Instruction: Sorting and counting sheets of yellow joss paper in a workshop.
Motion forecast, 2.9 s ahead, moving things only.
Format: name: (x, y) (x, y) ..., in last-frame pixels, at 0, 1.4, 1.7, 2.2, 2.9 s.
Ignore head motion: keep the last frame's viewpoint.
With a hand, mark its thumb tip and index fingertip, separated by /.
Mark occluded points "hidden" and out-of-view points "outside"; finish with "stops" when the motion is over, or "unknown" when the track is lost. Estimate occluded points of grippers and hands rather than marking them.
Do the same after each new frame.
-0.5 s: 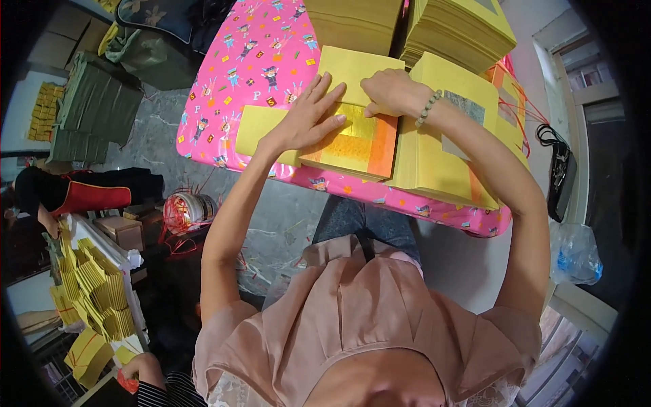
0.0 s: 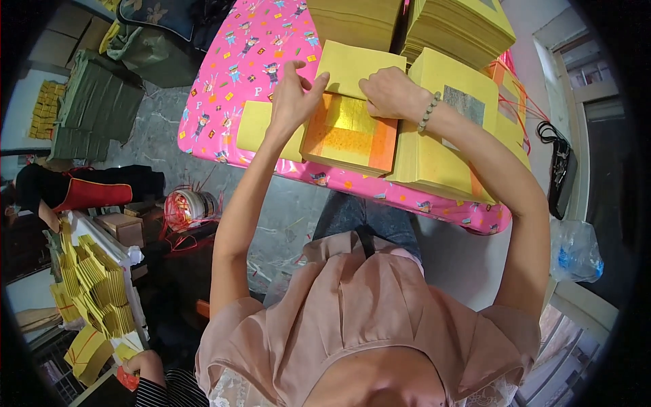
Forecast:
folded yellow joss paper sheet: (356, 69) (263, 132) (266, 136) stops
left hand: (326, 77)/(300, 65) (252, 135)/(237, 127) (258, 139)/(243, 129) (257, 144)/(233, 134) (331, 163)/(332, 142)
right hand: (376, 100)/(380, 97) (383, 107)/(385, 97) (383, 106)/(385, 97) (373, 136)/(384, 121) (377, 160)/(380, 146)

